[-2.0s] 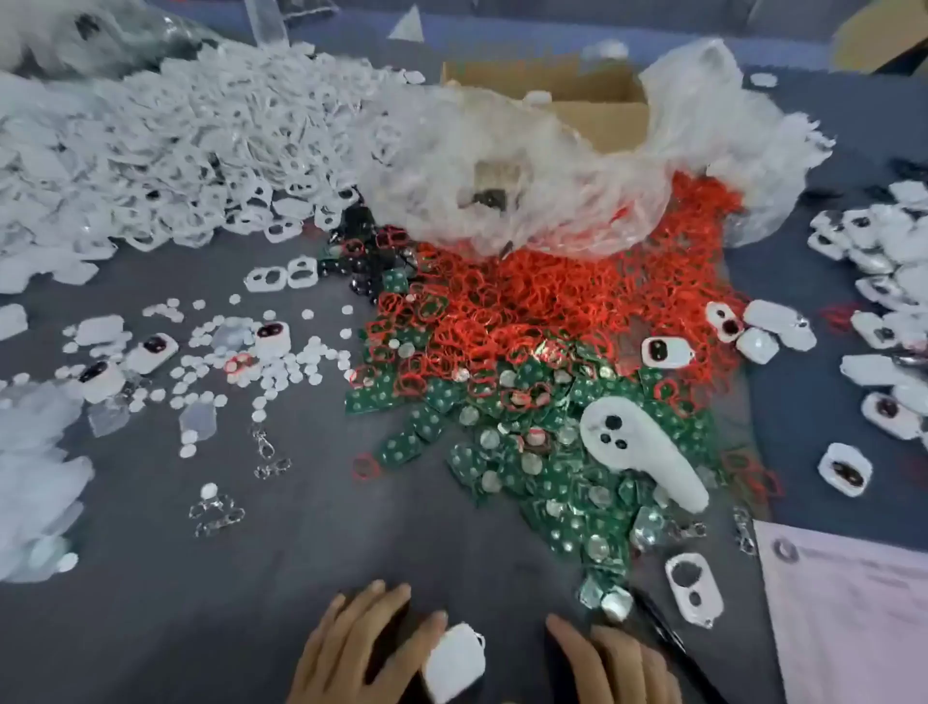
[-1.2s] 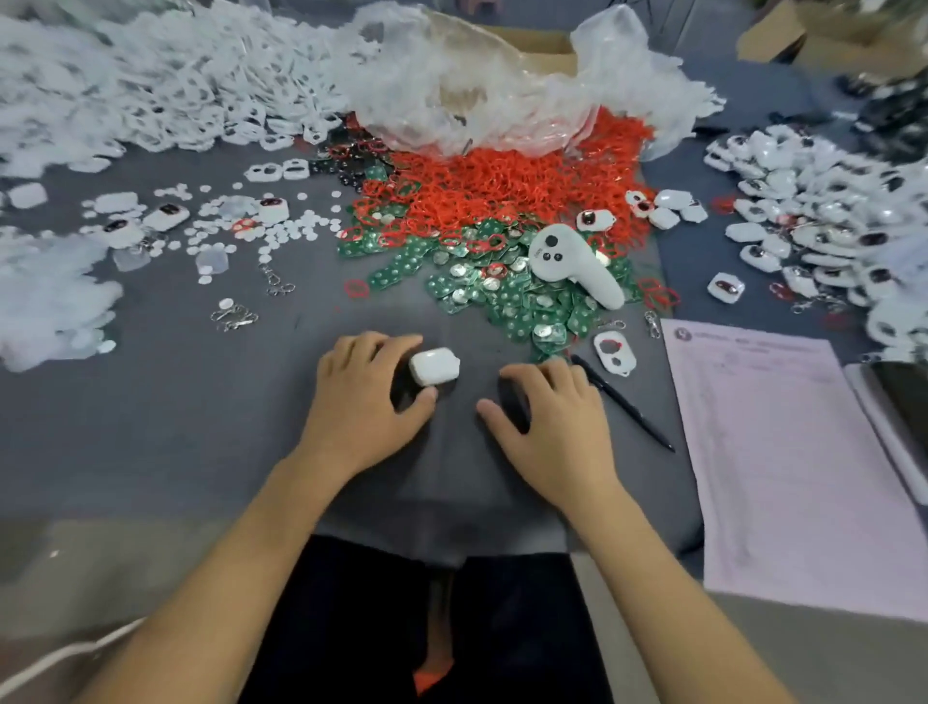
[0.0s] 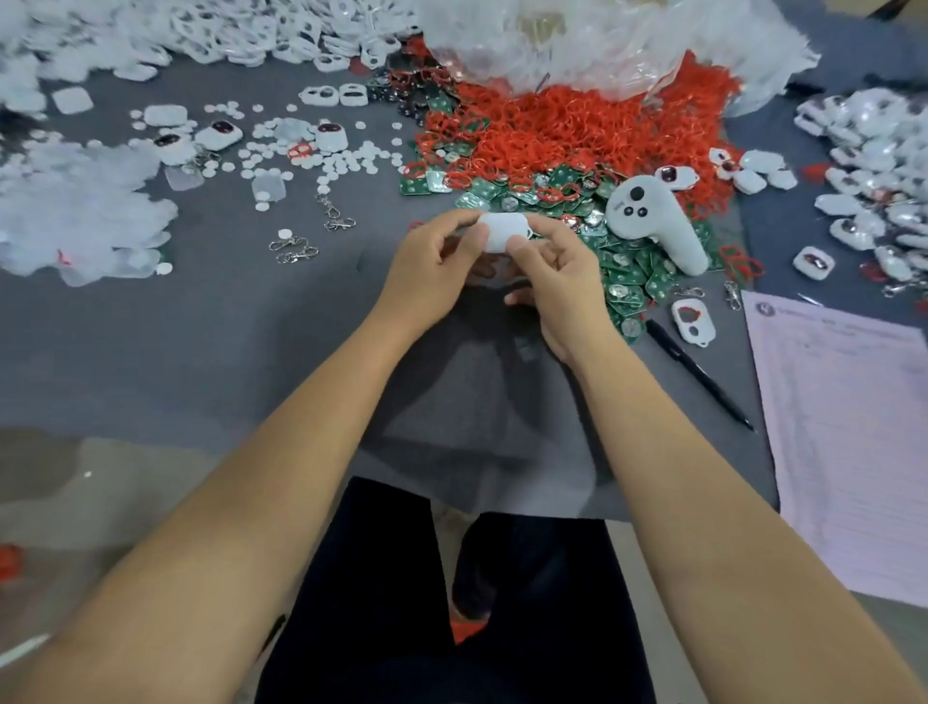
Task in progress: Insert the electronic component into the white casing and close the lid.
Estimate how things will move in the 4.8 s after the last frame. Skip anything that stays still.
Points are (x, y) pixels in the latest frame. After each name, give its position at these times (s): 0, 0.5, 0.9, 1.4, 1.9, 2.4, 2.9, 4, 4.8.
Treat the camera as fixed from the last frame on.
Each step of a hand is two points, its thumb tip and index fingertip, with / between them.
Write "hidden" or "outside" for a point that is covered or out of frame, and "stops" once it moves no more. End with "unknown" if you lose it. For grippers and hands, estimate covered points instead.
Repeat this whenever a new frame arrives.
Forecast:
white casing with red-rimmed black face: (502, 235) (499, 244) (500, 246) (505, 240) (489, 234) (482, 229) (479, 240) (476, 225) (494, 238)
white plastic lid: (502, 231) (499, 240) (500, 247) (507, 237) (496, 228) (498, 224) (489, 234) (539, 251) (542, 262)
green circuit board with coin battery: hidden hidden hidden hidden hidden hidden hidden (475, 227) (496, 241)
left hand: (478, 229)/(478, 220) (475, 225)/(487, 227) (475, 227)/(487, 225) (500, 263)/(494, 214) (486, 245)/(482, 209) (481, 248)/(481, 204) (472, 240)/(479, 212) (469, 250)/(461, 222) (480, 268)/(479, 225)
right hand: (513, 241)/(516, 222) (504, 254)/(505, 234) (509, 243)/(505, 239) (523, 235)/(515, 231) (510, 243)/(509, 216) (513, 239)/(507, 213) (489, 257)/(495, 216) (546, 256)/(522, 235) (506, 247)/(512, 234)

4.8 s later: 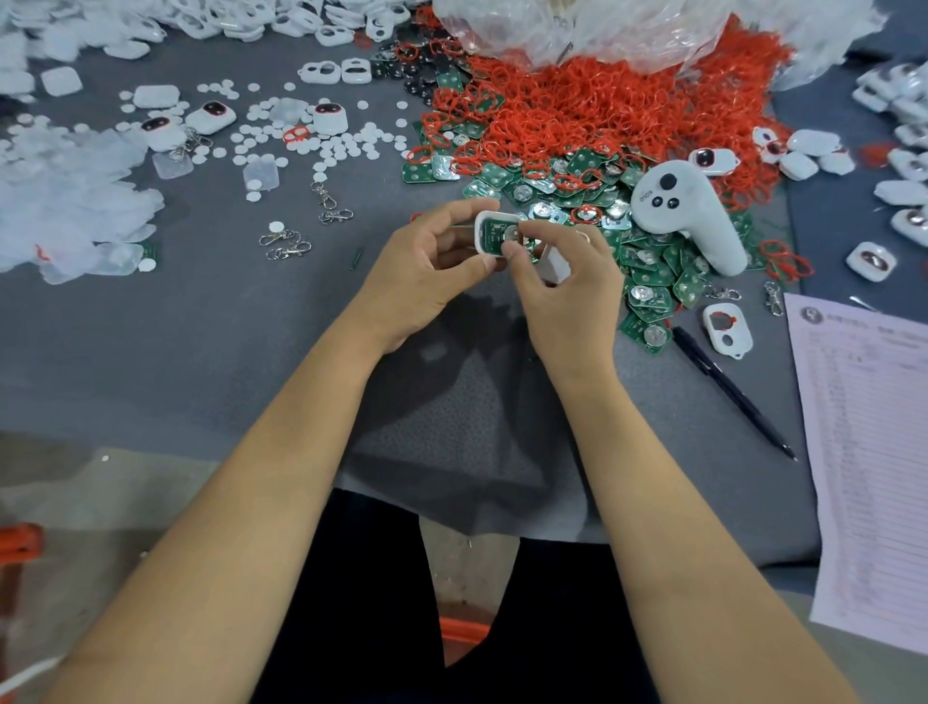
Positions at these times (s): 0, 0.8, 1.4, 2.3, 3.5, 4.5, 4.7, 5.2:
white casing with red-rimmed black face: (502, 235) (505, 238) (503, 239) (497, 259) (497, 254) (474, 238) stops
white plastic lid: (555, 264) (562, 266) (557, 263) hidden hidden (536, 241) (556, 232) (567, 245)
green circuit board with coin battery: (505, 237) (509, 240) (504, 240) (497, 261) (496, 258) (475, 239) stops
left hand: (487, 267)/(487, 217) (489, 272)/(493, 218) (486, 257)/(499, 219) (492, 245)/(504, 233) (496, 246)/(500, 229) (477, 234)/(475, 207) stops
right hand: (515, 244)/(523, 229) (520, 247)/(528, 241) (519, 247)/(527, 241) (517, 250)/(512, 241) (517, 241)/(512, 239) (536, 239)/(539, 244) (554, 233)/(543, 215) (557, 242)/(542, 241)

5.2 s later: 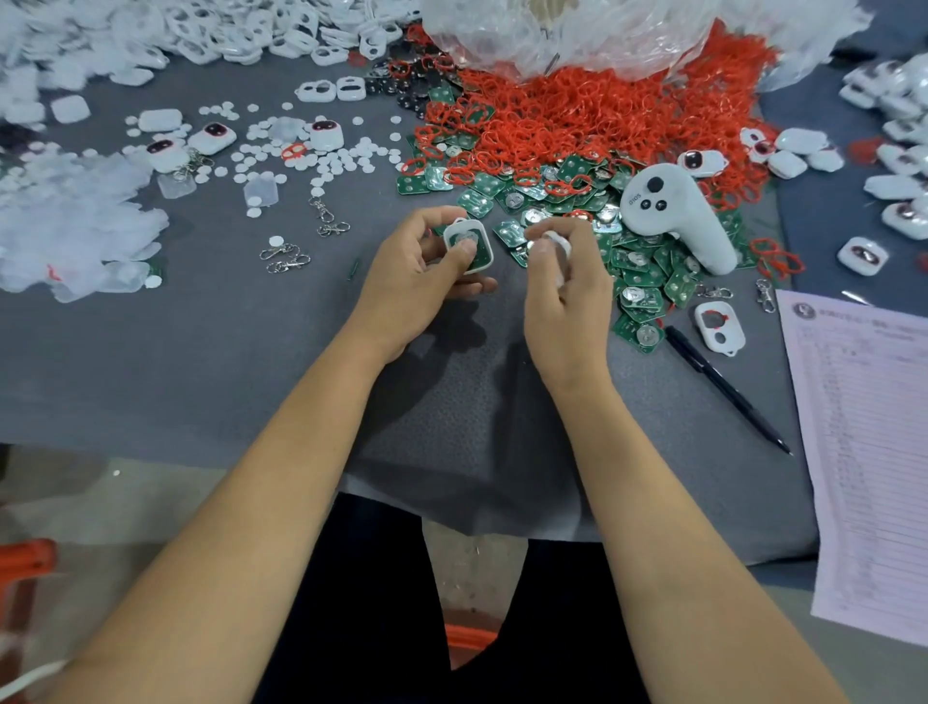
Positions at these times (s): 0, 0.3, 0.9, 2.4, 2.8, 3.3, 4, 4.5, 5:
right hand: (546, 247)/(532, 246) (541, 240)/(528, 255) (539, 237)/(538, 253) (536, 233)/(556, 217) (557, 234)/(552, 242) (542, 240)/(529, 268) (548, 248)/(519, 268) (535, 241)/(532, 245) (539, 244)/(525, 250)

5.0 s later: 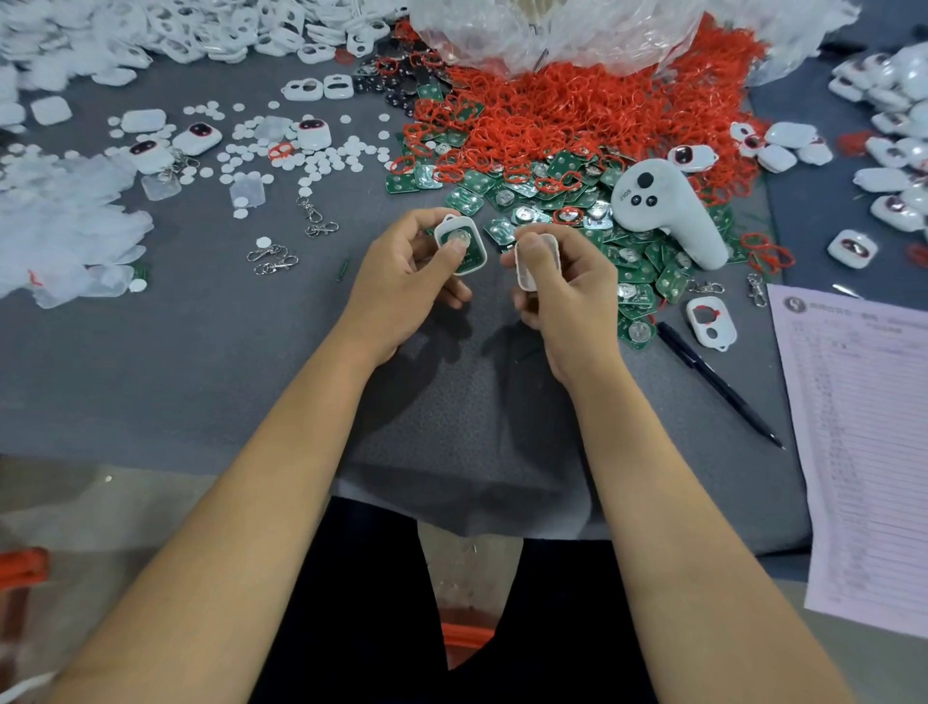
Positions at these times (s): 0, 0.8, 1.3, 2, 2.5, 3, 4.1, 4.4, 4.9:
white plastic lid: (538, 261) (521, 254) (524, 239) (526, 246) (538, 235) (521, 234) (520, 234) (520, 222) (470, 239)
left hand: (458, 243)/(457, 224) (454, 230)/(449, 223) (455, 229)/(458, 226) (439, 227)/(466, 225) (433, 227)/(465, 223) (432, 229)/(463, 219) (431, 228)/(463, 223) (433, 229)/(466, 223) (436, 235)/(468, 227)
right hand: (530, 242)/(515, 248) (536, 224)/(525, 249) (514, 239)/(527, 220) (502, 255)/(537, 227) (542, 253)/(542, 217) (542, 224)/(514, 258) (549, 229)/(528, 280) (546, 225)/(519, 226) (483, 270)/(485, 230)

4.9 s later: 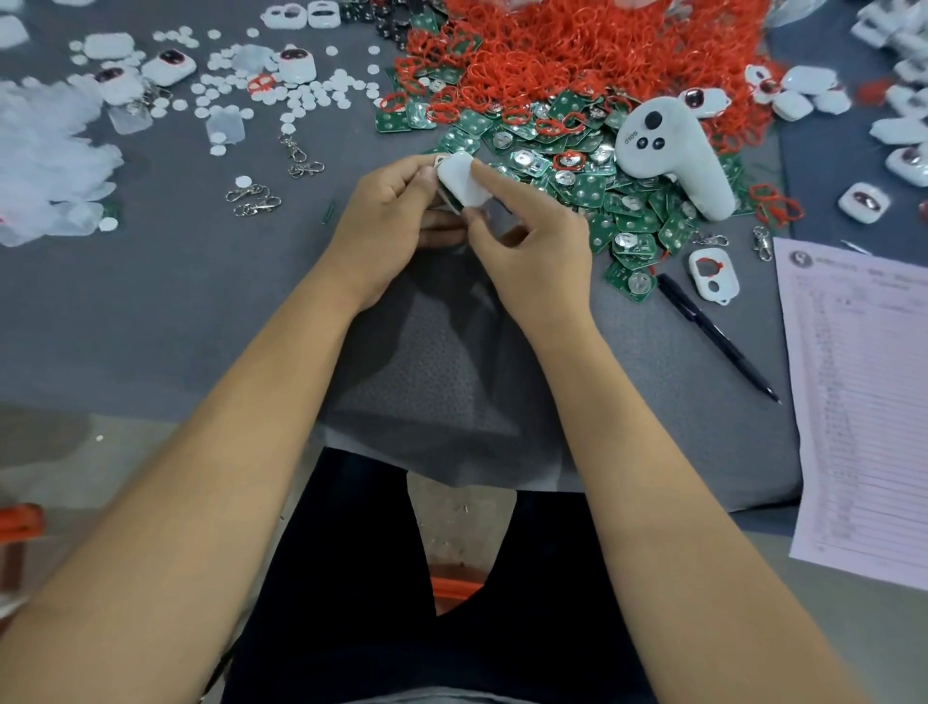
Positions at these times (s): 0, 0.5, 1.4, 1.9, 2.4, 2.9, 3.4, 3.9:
white casing with red-rimmed black face: (452, 187) (463, 188) (478, 192) (478, 206) (477, 201) (479, 191) (484, 196) (476, 194)
white plastic lid: (464, 179) (468, 183) (481, 187) (480, 201) (478, 196) (481, 187) (485, 191) (475, 191)
left hand: (428, 174)/(463, 166) (442, 170)/(467, 177) (456, 185)/(471, 180) (461, 201)/(469, 190) (468, 194)/(482, 179) (466, 201)/(472, 167) (464, 188)/(477, 177) (469, 195)/(480, 178)
right hand: (477, 213)/(480, 169) (473, 210)/(473, 173) (503, 194)/(495, 183) (504, 196)/(493, 199) (492, 210)/(489, 199) (498, 199)/(491, 185) (500, 196)/(496, 177) (499, 183)/(492, 170)

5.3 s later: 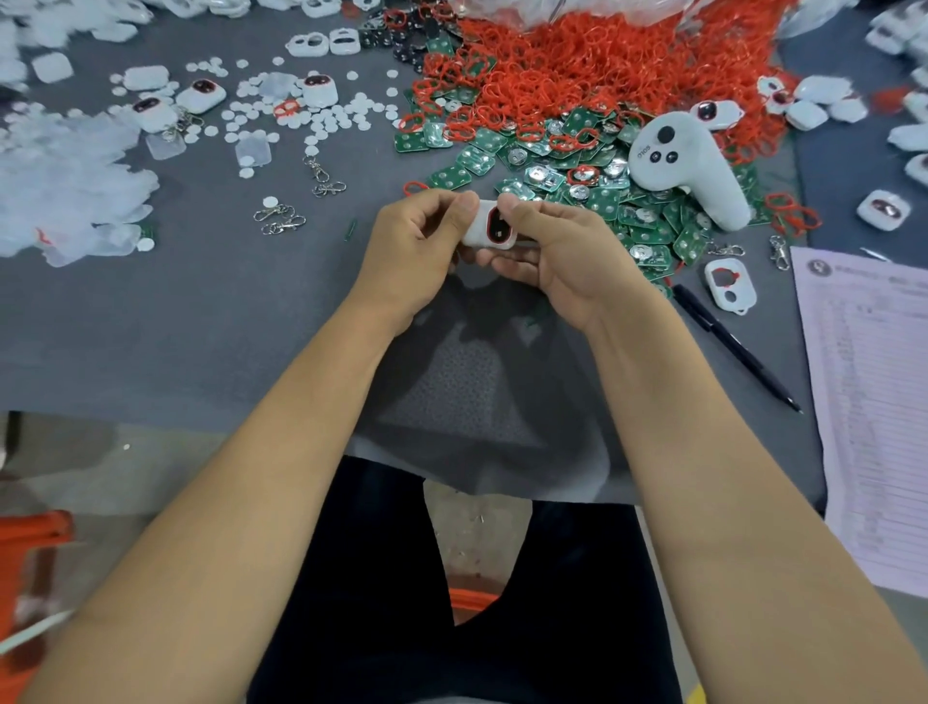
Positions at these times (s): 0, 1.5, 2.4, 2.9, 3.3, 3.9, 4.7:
white casing with red-rimmed black face: (492, 225) (499, 193) (508, 202) (495, 221) (492, 220) (482, 217) (507, 208)
left hand: (468, 200)/(478, 217) (487, 214)/(497, 205) (479, 211)/(498, 209) (486, 205)/(494, 198) (481, 212)/(485, 210) (473, 207)/(487, 209) (469, 191)/(494, 201)
right hand: (500, 202)/(489, 222) (521, 207)/(501, 200) (513, 220)/(503, 204) (503, 224)/(489, 210) (510, 238)/(493, 212) (512, 241)/(490, 207) (518, 223)/(514, 204)

